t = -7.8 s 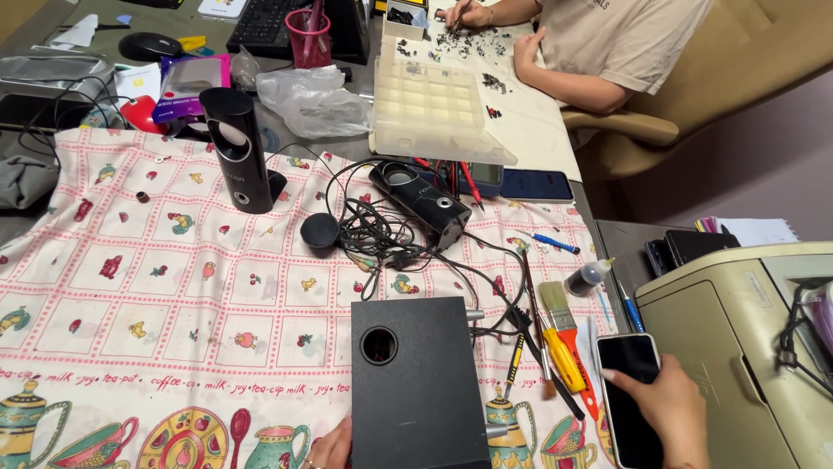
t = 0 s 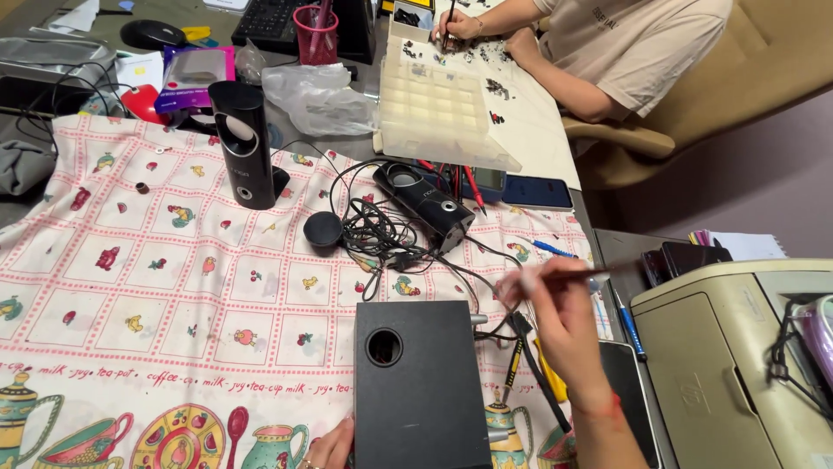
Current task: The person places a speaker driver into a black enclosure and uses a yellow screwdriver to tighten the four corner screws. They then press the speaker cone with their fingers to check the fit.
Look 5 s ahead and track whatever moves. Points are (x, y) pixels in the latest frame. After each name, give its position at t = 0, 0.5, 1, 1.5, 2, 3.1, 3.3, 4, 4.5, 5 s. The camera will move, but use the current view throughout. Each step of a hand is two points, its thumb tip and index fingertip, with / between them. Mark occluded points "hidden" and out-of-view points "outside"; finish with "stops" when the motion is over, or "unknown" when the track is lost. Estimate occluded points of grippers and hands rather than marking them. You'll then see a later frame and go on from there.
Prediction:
black speaker enclosure: (419, 387) (416, 386) (418, 388) (414, 385) (400, 377) (407, 378) (408, 382) (409, 390) (412, 389) (416, 393)
thin long-handled paintbrush: (583, 274) (537, 306) (549, 340) (526, 365) (516, 387) hidden hidden (589, 341) (599, 351) (567, 335)
left hand: (365, 455)/(353, 424) (364, 461)/(349, 420) (356, 456)/(350, 422) (326, 412)/(333, 393) (371, 424)/(350, 354) (354, 450)/(341, 389) (350, 462)/(340, 399) outside/(344, 376) outside/(376, 350) outside/(386, 358)
right hand: (530, 278)/(534, 280) (507, 305)/(508, 309) (517, 313)/(514, 325) (507, 391)/(501, 385) (468, 413)/(464, 430) (352, 441)/(399, 458) (347, 447)/(392, 464) (590, 376)/(591, 348) (598, 370)/(594, 353) (563, 385)/(561, 381)

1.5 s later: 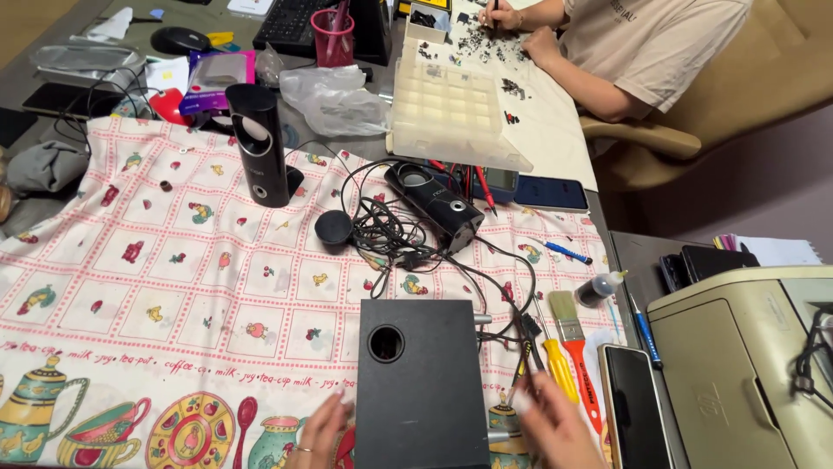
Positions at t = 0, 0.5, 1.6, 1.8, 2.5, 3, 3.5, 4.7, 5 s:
black speaker enclosure: (422, 386) (408, 376) (414, 378) (414, 382) (414, 390) (416, 388) (420, 392) (416, 389) (412, 393)
thin long-handled paintbrush: (531, 369) (522, 392) hidden hidden (599, 347) (610, 358) (575, 340) stops
yellow screwdriver: (558, 365) (558, 365) (558, 365) (558, 365) (558, 365) (558, 365) (567, 372) (613, 338) (423, 320)
left hand: (336, 408)/(343, 390) (375, 421)/(358, 352) (360, 447)/(350, 387) (356, 459)/(349, 396) outside/(351, 372) outside/(382, 349) outside/(392, 356) outside/(388, 366) outside/(385, 371)
right hand: (515, 396)/(509, 390) (476, 416)/(471, 433) (356, 437)/(402, 457) (351, 442)/(395, 462) (602, 385)/(604, 356) (612, 379)/(608, 361) (573, 392)/(572, 389) (712, 347)/(680, 315) (484, 302)/(472, 286)

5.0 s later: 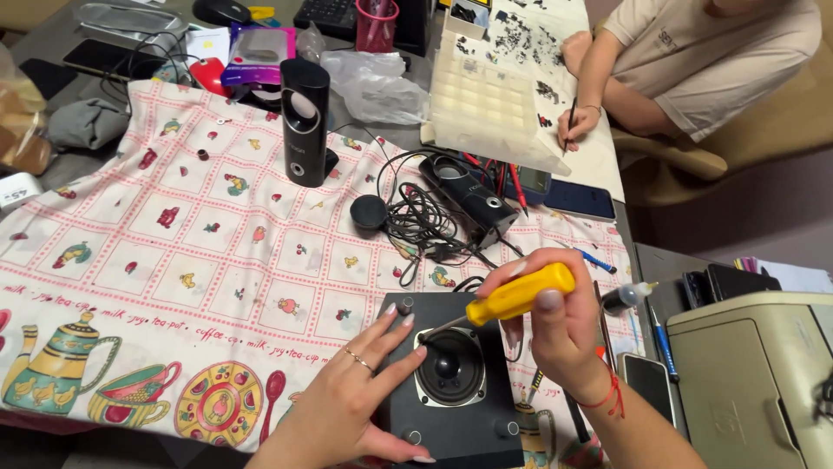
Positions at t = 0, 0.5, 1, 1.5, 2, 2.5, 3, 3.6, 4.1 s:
black speaker enclosure: (449, 377) (449, 377) (450, 378) (449, 393) (449, 393) (444, 395) (439, 393) stops
yellow screwdriver: (510, 298) (492, 294) (466, 295) (444, 294) (451, 330) (444, 290) hidden hidden (445, 293)
left hand: (428, 460)/(423, 353) (431, 460)/(423, 354) (424, 468)/(423, 353) (452, 327)/(424, 272) (452, 346)/(454, 308) (431, 329)/(435, 312) (435, 353)/(422, 359) (426, 352)/(456, 329) (412, 338)/(438, 347)
right hand: (548, 291)/(528, 275) (520, 284)/(508, 270) (462, 306)/(461, 242) (434, 300)/(437, 264) (452, 353)/(425, 321) (418, 278)/(445, 266) (402, 335)/(448, 356) (401, 339)/(430, 357) (385, 297)/(438, 331)

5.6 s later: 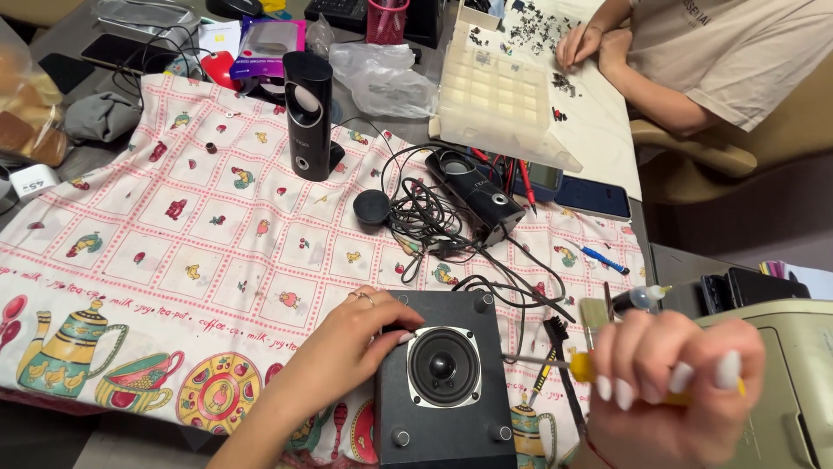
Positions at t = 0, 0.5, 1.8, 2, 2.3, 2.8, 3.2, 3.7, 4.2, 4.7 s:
yellow screwdriver: (599, 369) (553, 385) (582, 425) (493, 414) (532, 408) (526, 422) (539, 403) (531, 396) (548, 412) (543, 406)
left hand: (405, 333)/(421, 326) (381, 347)/(392, 330) (438, 394)/(447, 373) (437, 394)/(445, 373) (442, 393)/(450, 373) (440, 386)/(449, 370) (440, 383)/(448, 366) (429, 369)/(446, 356) (420, 353)/(432, 343) (428, 355)/(457, 341)
right hand: (724, 366)/(685, 380) (652, 365)/(602, 390) (606, 427)/(557, 441) (566, 464)/(541, 454) (538, 440)/(538, 374) outside (549, 396)/(555, 390) outside/(572, 424) (548, 445)/(554, 399) (586, 451)/(549, 435)

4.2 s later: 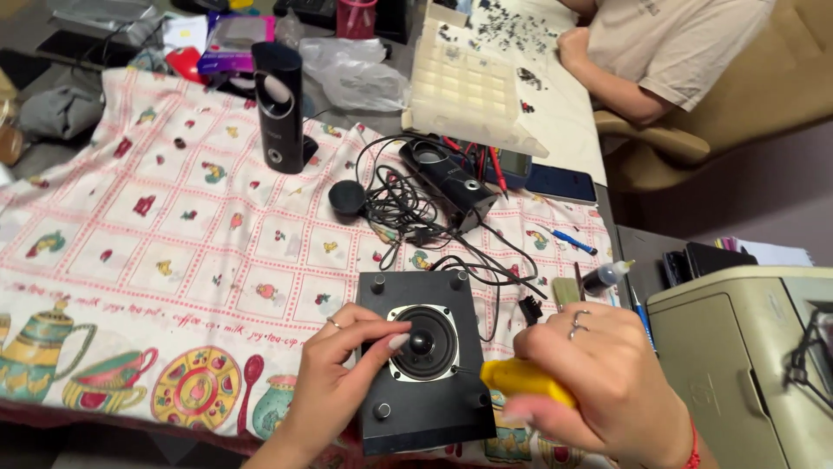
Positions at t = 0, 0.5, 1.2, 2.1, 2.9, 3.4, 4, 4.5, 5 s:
yellow screwdriver: (518, 379) (513, 372) (520, 357) (521, 369) (572, 382) (672, 403) (666, 431) (655, 431) (657, 435)
left hand: (398, 339)/(409, 329) (407, 342)/(434, 327) (413, 352)/(457, 342) (449, 382)/(454, 364) (460, 373)/(449, 368) (460, 366)/(453, 363) (478, 335)/(450, 348) (484, 329)/(457, 354) (470, 347)/(458, 348)
right hand: (517, 406)/(524, 369) (552, 409)/(519, 398) (542, 367)/(530, 332) (541, 353)/(528, 355) (606, 415)/(581, 396) outside/(828, 458) outside/(804, 468) (830, 441)/(781, 460) (832, 451)/(784, 466)

